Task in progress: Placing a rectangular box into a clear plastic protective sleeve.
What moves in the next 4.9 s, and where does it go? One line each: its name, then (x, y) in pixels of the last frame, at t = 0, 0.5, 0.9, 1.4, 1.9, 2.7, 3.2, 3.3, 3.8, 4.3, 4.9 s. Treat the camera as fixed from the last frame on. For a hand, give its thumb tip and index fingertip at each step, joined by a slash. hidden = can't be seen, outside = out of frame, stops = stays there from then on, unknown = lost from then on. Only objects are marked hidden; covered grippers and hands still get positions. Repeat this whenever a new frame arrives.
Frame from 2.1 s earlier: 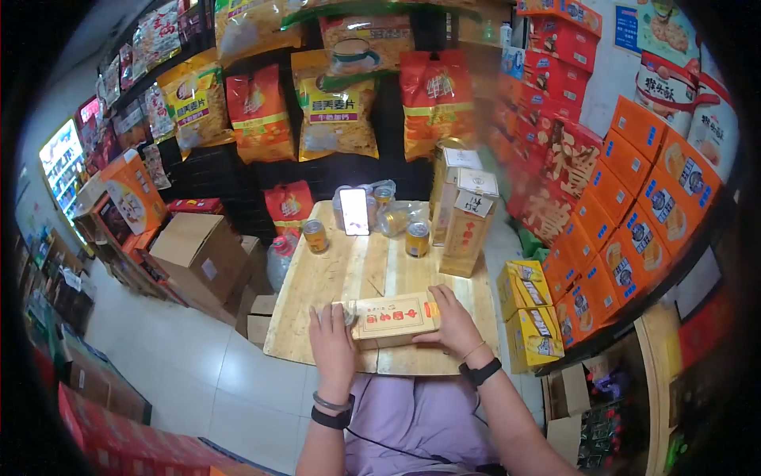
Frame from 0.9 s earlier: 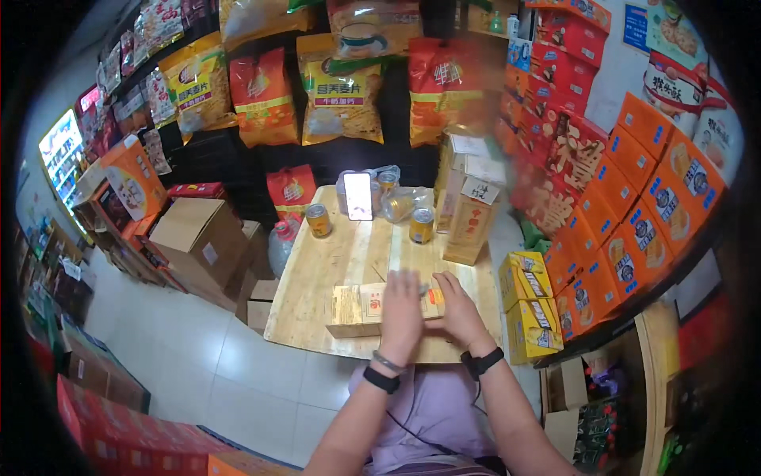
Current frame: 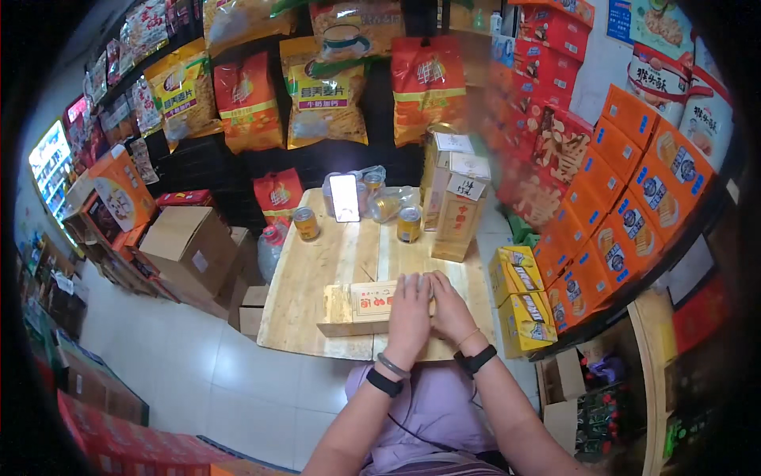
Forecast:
crumpled grey cloth: (414, 287) (337, 301) (412, 293) (343, 299) (419, 296) (417, 285) (336, 305) (342, 299) (405, 305) (365, 290) (352, 304)
left hand: (419, 298)/(418, 276) (344, 314)/(337, 289) (415, 299)/(412, 276) (344, 311)/(338, 286) (420, 306)/(419, 280) (421, 300)/(421, 273) (340, 315)/(334, 292) (344, 307)/(338, 285) (406, 316)/(404, 290) (370, 298)/(364, 276) (362, 317)/(359, 292)
right hand: (421, 317)/(428, 275) (407, 327)/(427, 274) (416, 326)/(430, 276) (408, 327)/(428, 276) (422, 319)/(429, 275) (419, 321)/(429, 275) (408, 327)/(429, 275) stops

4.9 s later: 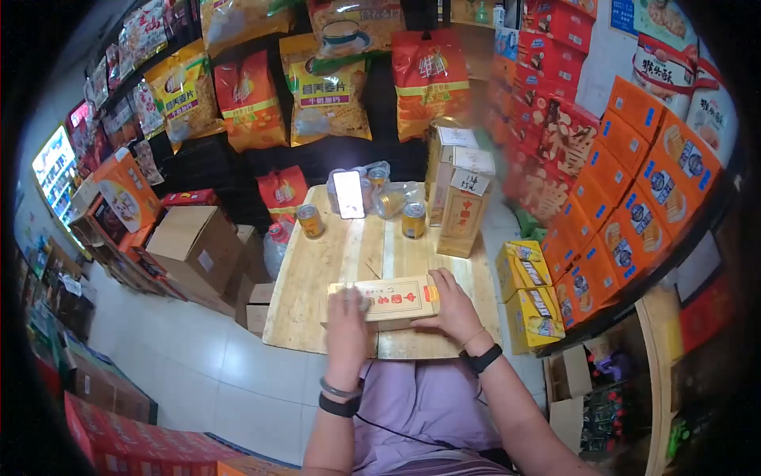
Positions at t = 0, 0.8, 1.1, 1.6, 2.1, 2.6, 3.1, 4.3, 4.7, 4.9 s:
crumpled grey cloth: (356, 301) (382, 312) (340, 299) (405, 300) (347, 290) (412, 307) (366, 285) (415, 297) (341, 302) (357, 292)
left hand: (366, 314)/(362, 289) (387, 326)/(386, 298) (344, 307)/(339, 285) (409, 308)/(407, 284) (348, 298)/(341, 276) (414, 319)/(412, 293) (368, 293)/(362, 272) (420, 309)/(418, 284) (350, 312)/(343, 289) (361, 299)/(354, 277)

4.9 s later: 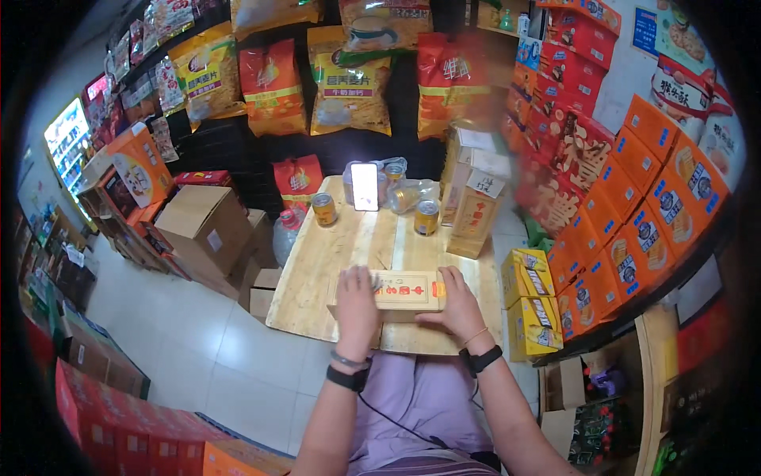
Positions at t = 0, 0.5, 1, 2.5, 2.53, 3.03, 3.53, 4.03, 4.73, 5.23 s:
crumpled grey cloth: (365, 283) (418, 300) (374, 275) (356, 289) (349, 288) (420, 278) (359, 267) (407, 279) (424, 270) (347, 278)
left hand: (368, 290)/(363, 268) (417, 312)/(423, 287) (379, 284)/(375, 261) (358, 299)/(355, 276) (356, 297)/(353, 274) (432, 292)/(433, 275) (370, 281)/(375, 261) (418, 302)/(422, 276) (439, 291)/(440, 264) (359, 290)/(355, 266)
right hand: (418, 318)/(443, 269) (425, 315)/(440, 270) (415, 318)/(439, 268) (415, 320)/(440, 271) (415, 320)/(440, 271) (425, 309)/(441, 266) (418, 313)/(443, 265) (423, 310)/(441, 265) (431, 305)/(444, 265) (417, 317)/(443, 268)

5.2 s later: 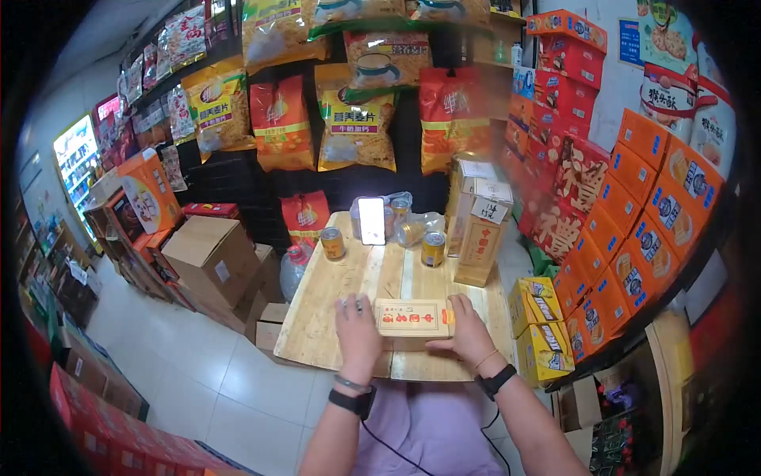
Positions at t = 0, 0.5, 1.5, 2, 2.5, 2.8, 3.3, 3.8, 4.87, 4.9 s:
crumpled grey cloth: (358, 308) (425, 316) (369, 316) (435, 307) (344, 308) (417, 307) (353, 309) (421, 300) hidden hidden
left hand: (370, 321)/(366, 297) (432, 333)/(436, 306) (384, 334)/(383, 308) (439, 321)/(440, 295) (357, 323)/(349, 295) (431, 317)/(423, 297) (367, 322)/(365, 300) (431, 314)/(427, 287) (452, 316)/(453, 296) (450, 319)/(451, 298)
right hand: (428, 346)/(453, 296) (439, 337)/(454, 295) (431, 343)/(454, 296) (436, 340)/(454, 297) (428, 344)/(453, 296) (432, 340)/(453, 297) (429, 346)/(454, 296) (436, 338)/(454, 293) (442, 332)/(455, 292) (442, 333)/(455, 293)

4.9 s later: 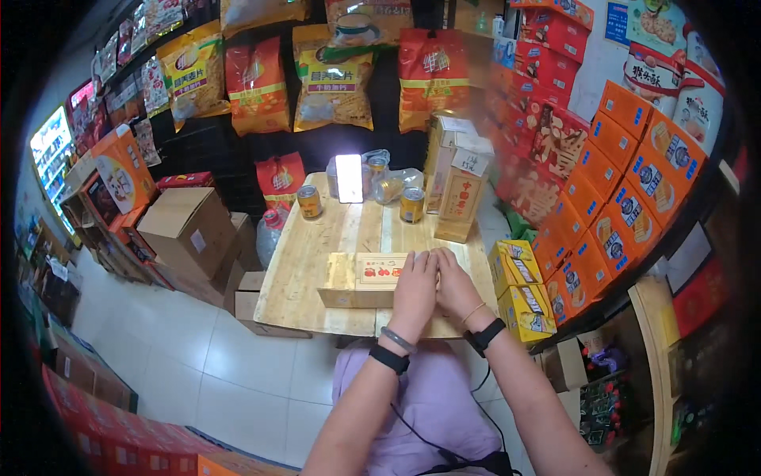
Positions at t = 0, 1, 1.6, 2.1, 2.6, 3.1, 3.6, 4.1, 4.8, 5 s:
left hand: (433, 275)/(434, 254) (424, 282)/(426, 261) (373, 268)/(365, 246) (417, 292)/(419, 267) (374, 270)/(367, 244) (402, 289)/(400, 264) (394, 265)/(390, 241) (386, 288)/(386, 263) (425, 280)/(424, 252) (410, 288)/(411, 264)
right hand: (425, 291)/(437, 250) (421, 299)/(437, 250) (413, 300)/(436, 251) (422, 295)/(435, 250) (413, 300)/(437, 250) (417, 299)/(437, 249) stops

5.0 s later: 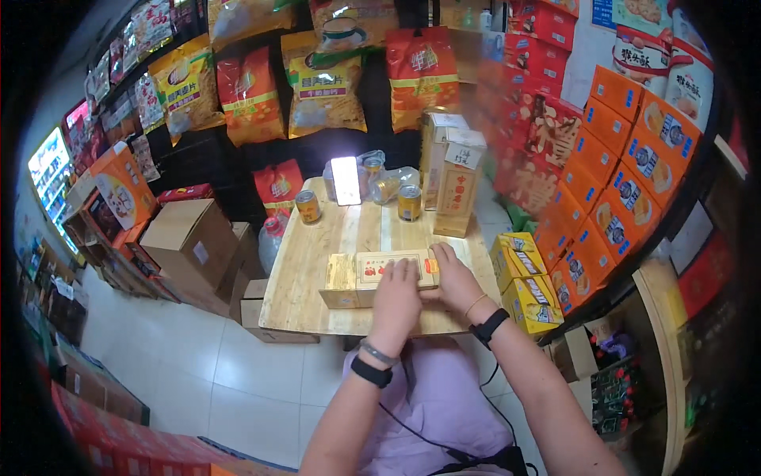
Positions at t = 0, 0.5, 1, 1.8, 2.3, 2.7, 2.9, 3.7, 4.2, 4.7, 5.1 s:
gold rectangular liquor box with red characters: (377, 277) (382, 278) (381, 278) (378, 279) (380, 278) (378, 278) (379, 279) (379, 278) (394, 275) stops
crumpled grey cloth: hidden hidden hidden hidden hidden hidden hidden (409, 255) (411, 265) (395, 252) (379, 259)
left hand: (412, 286)/(411, 261) (365, 269)/(359, 244) (421, 283)/(419, 260) (432, 277)/(432, 251) (350, 274)/(343, 251) (424, 271)/(425, 246) (423, 279)/(424, 258) (432, 280)/(416, 241) (395, 307)/(373, 239) (366, 306)/(345, 249) (366, 303)/(343, 254)
right hand: (421, 296)/(434, 246) (414, 299)/(436, 246) (425, 293)/(437, 247) (435, 278)/(436, 246) (414, 299)/(435, 247) (430, 289)/(435, 248) (427, 291)/(434, 248) (427, 292)/(436, 245) (443, 278)/(440, 231) (375, 271)/(383, 243) (386, 279)/(375, 263)

